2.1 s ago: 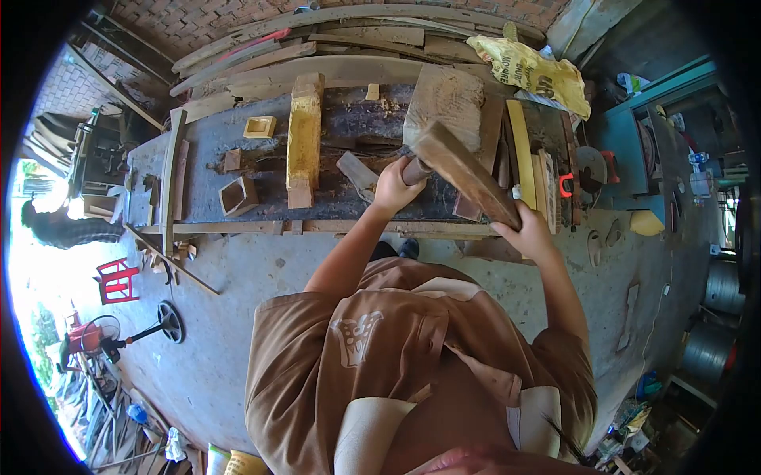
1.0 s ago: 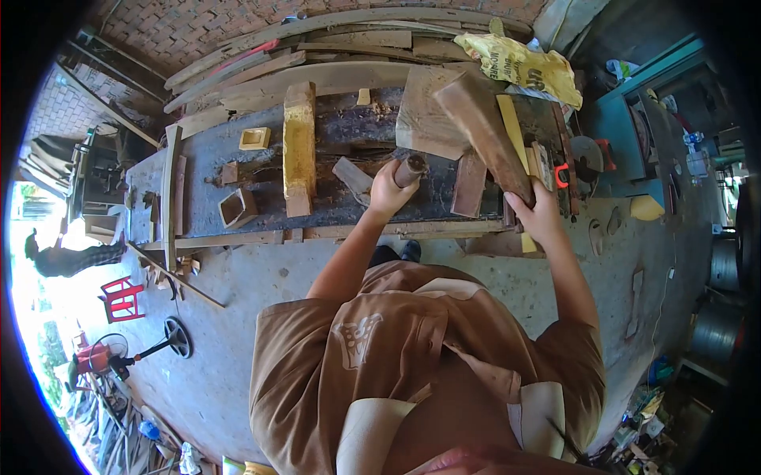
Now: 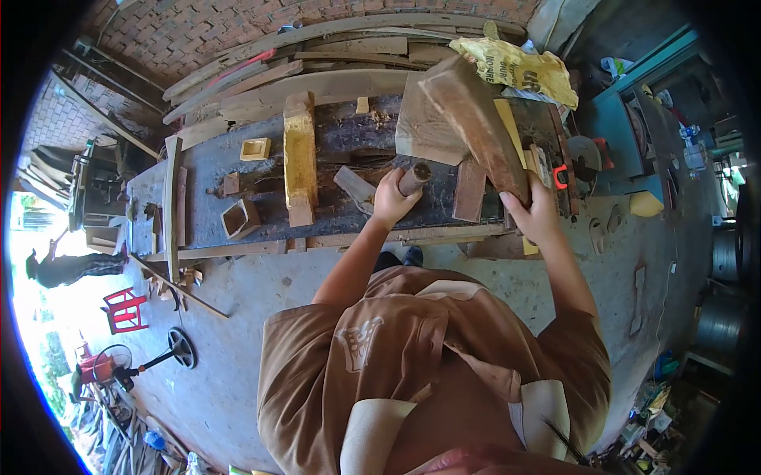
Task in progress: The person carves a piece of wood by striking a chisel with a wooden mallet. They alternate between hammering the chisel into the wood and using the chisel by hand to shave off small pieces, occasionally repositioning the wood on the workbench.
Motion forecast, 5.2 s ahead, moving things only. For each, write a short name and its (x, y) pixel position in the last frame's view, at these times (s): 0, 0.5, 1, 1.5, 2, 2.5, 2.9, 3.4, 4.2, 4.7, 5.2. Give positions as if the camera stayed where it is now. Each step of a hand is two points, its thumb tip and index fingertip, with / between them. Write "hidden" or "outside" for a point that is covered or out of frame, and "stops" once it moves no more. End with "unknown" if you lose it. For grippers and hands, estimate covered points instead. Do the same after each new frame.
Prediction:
wooden club mallet: (478, 128) (465, 108) (441, 108) (454, 115) stops
wooden-handled chisel: (405, 186) (405, 186) (404, 187) (411, 187) (426, 193) (442, 209) (440, 207) (438, 201) (400, 186) (367, 180) (380, 162)
left hand: (420, 189)/(409, 176) (419, 189)/(409, 178) (419, 189)/(409, 174) (402, 230)/(388, 171) (392, 225)/(363, 176) unknown
right hand: (497, 195)/(510, 177) (490, 150)/(512, 139) (447, 122)/(466, 111) (417, 183)/(418, 178) (443, 195)/(445, 189) (470, 213)/(471, 204) (472, 202)/(472, 204) (469, 199)/(472, 194) (422, 192)/(418, 186) (368, 201)/(358, 186) (375, 163)/(375, 115)

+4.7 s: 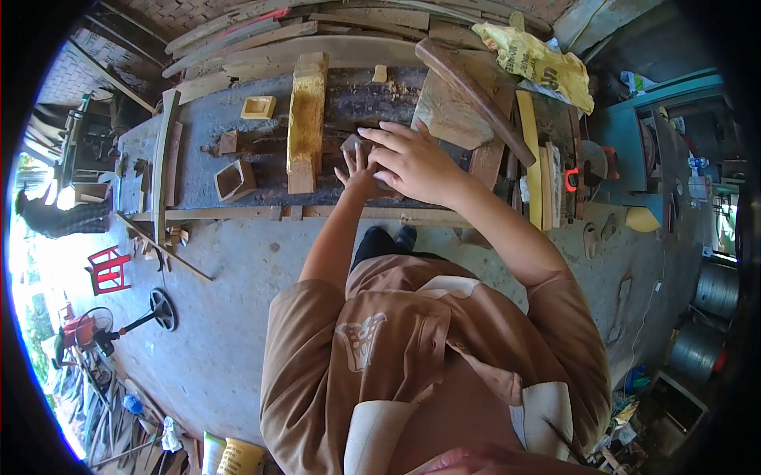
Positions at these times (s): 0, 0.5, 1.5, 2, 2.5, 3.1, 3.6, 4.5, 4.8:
wooden club mallet: (480, 100) (480, 100) (489, 81) (463, 115) (467, 123) (520, 99) (514, 88) (496, 87) (470, 97)
wooden-handled chisel: (386, 154) (400, 137) (432, 133) (420, 130) (421, 131) (423, 132) (431, 135) (423, 133) (419, 136)
left hand: (395, 197)/(376, 147) (425, 134)/(415, 118) (456, 137)/(445, 122) (441, 135)/(428, 125) (440, 130)/(431, 126) (444, 137)/(433, 123) (451, 140)/(441, 126) (442, 137)/(432, 124) (438, 139)/(428, 127)
right hand: (384, 177)/(376, 160) (399, 138)/(406, 85) (502, 157)/(518, 140) (491, 179)/(500, 155) (494, 192)/(502, 165) (515, 174)/(522, 156) (517, 159)/(522, 145) (497, 134)/(508, 136) (478, 132)/(496, 127)

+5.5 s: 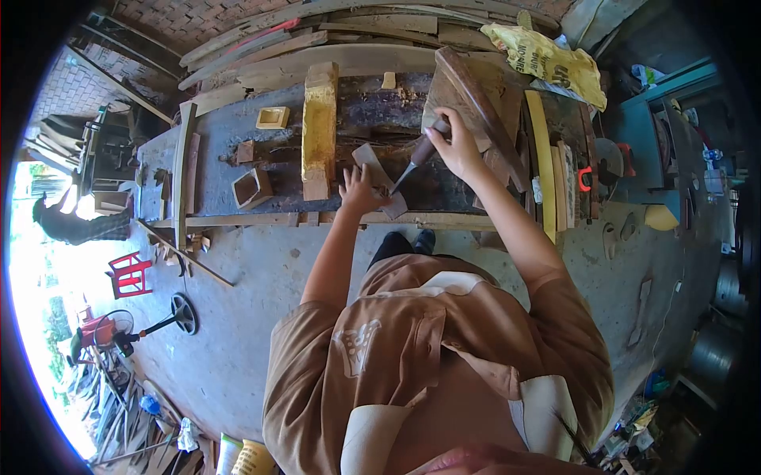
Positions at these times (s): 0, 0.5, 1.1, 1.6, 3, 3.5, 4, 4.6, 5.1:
wooden-handled chisel: (420, 156) (437, 168) (453, 171) (454, 173) (429, 154) (430, 153) (420, 154) (401, 156) (408, 139)
small grey-brown wood workpiece: (379, 180) (384, 178) (390, 174) (395, 177) (396, 184) (396, 185) (396, 185) (401, 193) (401, 193)
right hand: (427, 131)/(437, 112) (459, 148)/(473, 137) (473, 170)/(486, 152) (476, 172)/(490, 152) (442, 145)/(458, 127) (446, 144)/(463, 127) (428, 146)/(441, 124) (392, 148)/(401, 110) (474, 119)/(499, 97)

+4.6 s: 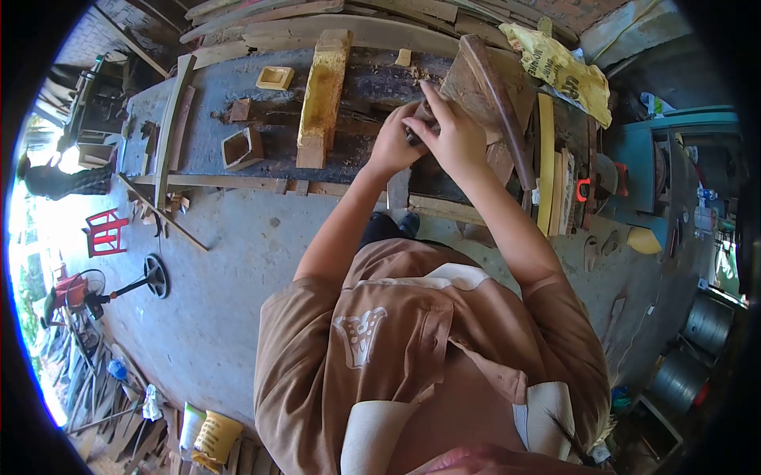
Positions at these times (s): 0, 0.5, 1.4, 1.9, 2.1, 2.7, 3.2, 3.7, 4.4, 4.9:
wooden club mallet: (504, 107) (497, 96) (481, 130) (499, 123) (554, 124) (472, 125) (497, 114) (528, 104) (485, 116) (504, 116)
wooden-handled chisel: (414, 133) (423, 117) (433, 119) (426, 111) (424, 110) (419, 110) (426, 110) (433, 117) stops
left hand: (432, 138)/(422, 104) (449, 118)/(435, 112) (457, 126)/(447, 111) (449, 114)/(438, 104) (445, 115)/(435, 105) (446, 113)/(435, 102) (447, 113)/(436, 101) (453, 127)/(445, 105) stops
right hand: (409, 123)/(426, 85) (490, 111)/(518, 94) (505, 186)/(523, 164) (505, 182)/(520, 162) (523, 178)/(542, 159) (491, 182)/(511, 165) (502, 176)/(516, 161) (522, 165)/(532, 151) (494, 178)/(511, 162) (500, 169)/(517, 157)

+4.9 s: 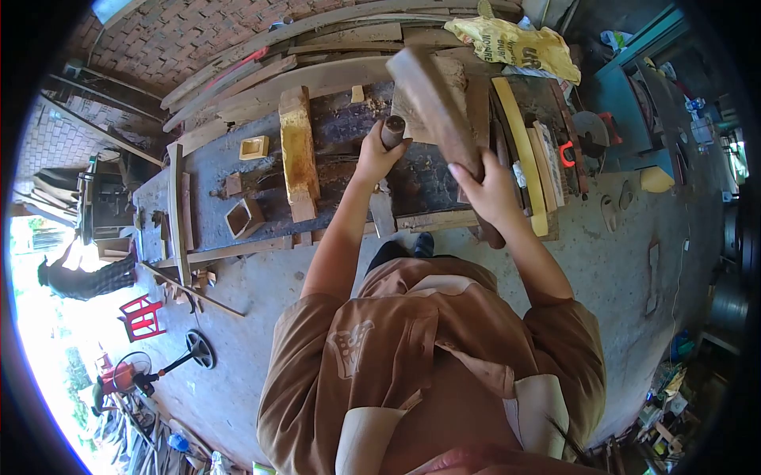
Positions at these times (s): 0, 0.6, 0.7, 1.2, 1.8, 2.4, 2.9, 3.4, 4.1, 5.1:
wooden club mallet: (442, 119) (480, 97) (452, 108) (417, 127) (438, 97) (453, 97) stops
wooden-handled chisel: (389, 139) (391, 138) (392, 138) (391, 140) (390, 141) (383, 150) (383, 148) (417, 160) (393, 160) (406, 151)
small grey-brown wood workpiece: (380, 201) (380, 201) (380, 201) (380, 201) (380, 201) (380, 201) (369, 186) (367, 181) (367, 183) (374, 187)
left hand: (408, 142)/(395, 130) (409, 143)/(395, 129) (411, 142)/(397, 128) (413, 140)/(400, 128) (409, 141)/(394, 130) (404, 152)/(383, 138) (387, 195)/(348, 176) (387, 193)/(353, 169) (387, 194)/(354, 169) (391, 202)/(368, 170)
right hand: (452, 169)/(469, 152) (458, 154)/(477, 131) (454, 156)/(470, 135) (445, 169)/(460, 146) (448, 114)/(463, 101) (377, 143)/(372, 122) (394, 139)/(392, 123) (449, 152)/(450, 142) (413, 173)/(412, 159) (428, 128)/(435, 130)

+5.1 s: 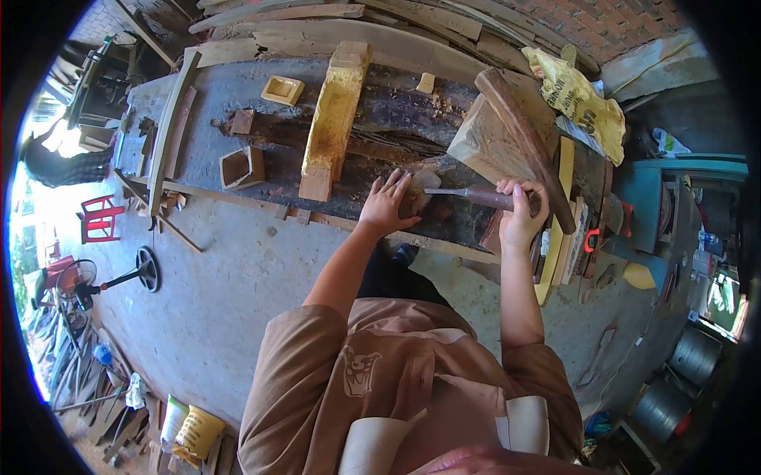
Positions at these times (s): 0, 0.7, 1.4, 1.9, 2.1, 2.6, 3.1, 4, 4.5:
wooden club mallet: (530, 145) (530, 145) (530, 145) (527, 137) (590, 153) (593, 182) (539, 195) (508, 186) (508, 184)
wooden-handled chisel: (478, 195) (467, 185) (461, 166) (485, 163) (488, 165) (487, 174) (479, 177) (474, 184) (471, 181)
small grey-brown wood workpiece: (410, 199) (418, 193) (431, 214) (446, 240) stops
left hand: (417, 220)/(408, 174) (418, 222)/(409, 173) (483, 171)/(471, 160) (499, 170)/(490, 156) (503, 171)/(493, 156) (497, 185)/(490, 169) (491, 186)/(483, 172) (489, 191)/(483, 177) (487, 188)/(479, 171)
right hand: (514, 184)/(520, 190) (465, 165)/(470, 166) (498, 163)/(533, 113) (536, 179)/(554, 171) (579, 214)/(577, 199) (562, 244)/(562, 221) (527, 259)/(535, 245) (518, 261)/(531, 246) (520, 260)/(534, 240)

